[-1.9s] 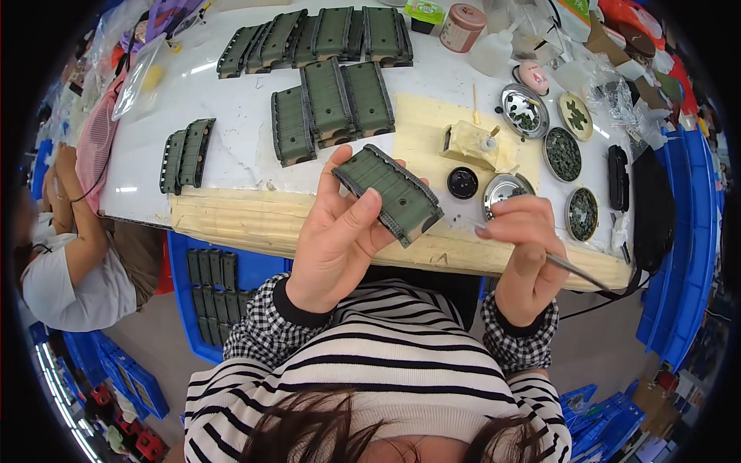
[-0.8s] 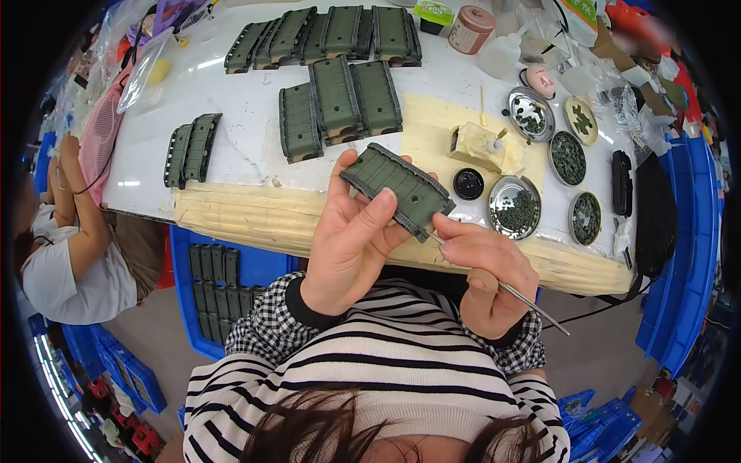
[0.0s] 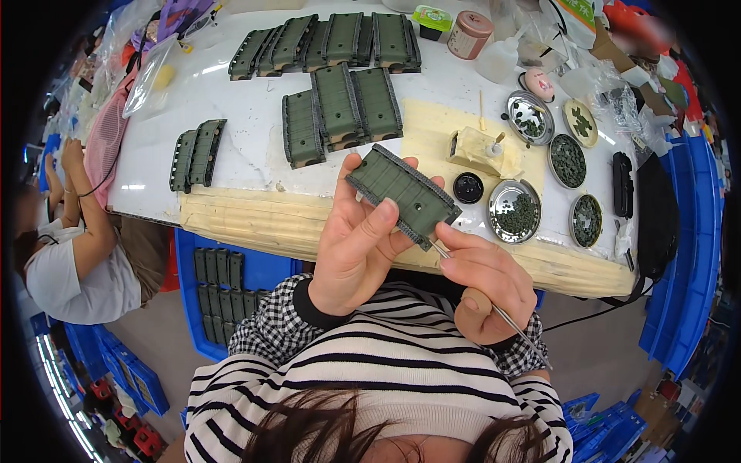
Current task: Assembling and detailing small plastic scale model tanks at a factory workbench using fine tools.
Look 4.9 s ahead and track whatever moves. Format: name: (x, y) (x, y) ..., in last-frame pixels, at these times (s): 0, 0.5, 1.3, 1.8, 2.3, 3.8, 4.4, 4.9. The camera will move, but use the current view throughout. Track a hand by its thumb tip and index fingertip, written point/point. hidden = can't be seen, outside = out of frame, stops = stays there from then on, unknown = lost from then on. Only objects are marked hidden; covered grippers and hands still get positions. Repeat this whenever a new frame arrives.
green camouflage model tank hull: (404, 196) (406, 198) (408, 164) (415, 170) (428, 191) (417, 194) (417, 196) (419, 202)
metal tweezers: (496, 306) (496, 307) (520, 292) (511, 287) (498, 293) (496, 302) (489, 306) (508, 250)
left hand: (385, 198)/(374, 145) (386, 203)/(376, 150) (358, 135)/(413, 146) (366, 140)/(420, 152) (377, 151)/(414, 174) (355, 156)/(401, 167) (357, 164)/(396, 166) (374, 205)/(377, 159)
right hand: (441, 288)/(447, 259) (444, 285)/(450, 262) (517, 317)/(490, 254) (477, 295)/(481, 242) (472, 260)/(467, 231) (445, 281)/(461, 239) (442, 269)/(457, 233) (414, 271)/(487, 228)

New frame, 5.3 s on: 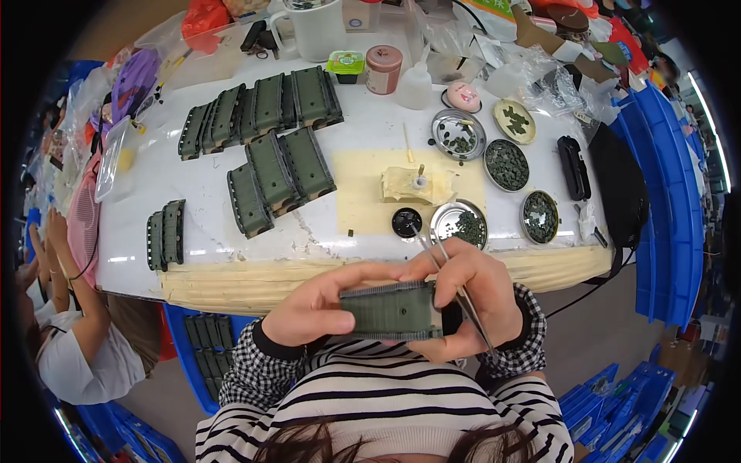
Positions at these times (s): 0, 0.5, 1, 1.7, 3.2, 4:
green camouflage model tank hull: (391, 310) (366, 271) (368, 270) (382, 282) (383, 286) (380, 298)
metal tweezers: (455, 287) (528, 182) (524, 165) (443, 307) (437, 330) (446, 316)
left hand: (363, 321)/(400, 270) (378, 299)/(374, 253) (375, 296)/(365, 246) (385, 307)/(379, 265) (387, 313)/(379, 268) (384, 324)/(383, 279)
right hand: (408, 343)/(440, 295) (528, 168)/(526, 162) (523, 157)/(524, 153) (420, 259)/(417, 242) (428, 283)/(410, 254) (421, 271)/(413, 259)

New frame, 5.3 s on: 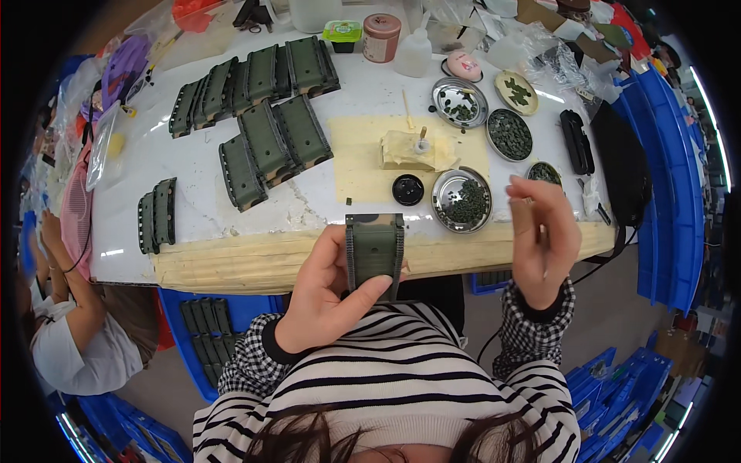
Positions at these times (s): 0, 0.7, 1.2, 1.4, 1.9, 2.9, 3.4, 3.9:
green camouflage model tank hull: (374, 255) (367, 243) (373, 234) (400, 224) (355, 240) (321, 206) stops
metal tweezers: (543, 236) (554, 192) (560, 232) (450, 342) (479, 401) hidden hidden hidden
left hand: (381, 282)/(373, 229) (374, 260)/(369, 209) (381, 256)/(395, 245) (396, 258)/(407, 259) (350, 251)/(365, 264) (284, 195)/(302, 235) (283, 200)/(302, 242) (286, 202)/(301, 236)
right hand: (510, 201)/(517, 183) (550, 189)/(551, 181) (537, 209)/(540, 199) (435, 283)/(422, 269) (459, 458)/(429, 446) outside outside outside

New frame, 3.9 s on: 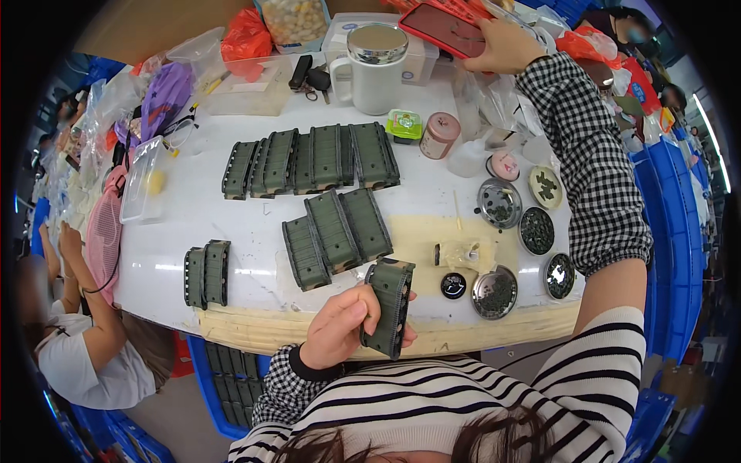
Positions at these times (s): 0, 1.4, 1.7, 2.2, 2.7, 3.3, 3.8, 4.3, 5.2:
green camouflage model tank hull: (388, 307) (386, 305) (381, 301) (419, 306) (426, 298) (430, 319) (431, 326) (438, 325) (420, 327)
metal tweezers: hidden hidden hidden (501, 383) (487, 365) (489, 323) (481, 357) (475, 370) (538, 283)
smartphone in red case: (442, 30) (453, 43) (438, 44) (480, 88) stops
left hand: (360, 301)/(368, 327) (358, 293)/(370, 323) (351, 289)/(371, 314) (415, 317)/(421, 324) (429, 318)/(430, 323) (430, 329)/(423, 272) (426, 331)/(440, 285) (425, 330)/(445, 285) (409, 300)/(440, 284)
right hand: (472, 62)/(484, 29) (482, 70)/(482, 35) (451, 49)/(456, 22) (452, 345)/(451, 332) (445, 331)/(449, 319) (464, 314)/(476, 306) (452, 307)/(461, 300) (453, 317)/(456, 303) (504, 251)/(510, 242)

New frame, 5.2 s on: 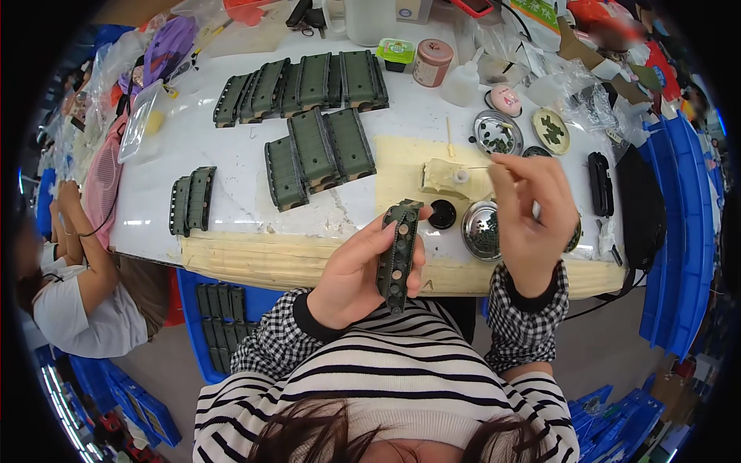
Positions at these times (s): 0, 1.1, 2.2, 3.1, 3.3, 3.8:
green camouflage model tank hull: (398, 255) (405, 250) (397, 244) (407, 248) (407, 249) (266, 203)
metal tweezers: (537, 213) (529, 214) (514, 234) (481, 283) (481, 285) (497, 395)
left hand: (386, 219)/(426, 210) (381, 214)/(422, 202) (415, 263)/(399, 188) (366, 226)/(417, 223) (372, 226)/(422, 227) (288, 213)/(259, 166)
right hand: (497, 173)/(503, 161) (492, 170)/(498, 165) (479, 199)/(469, 189) (416, 272)/(432, 205) (416, 272)/(429, 206) (505, 401)/(493, 382)

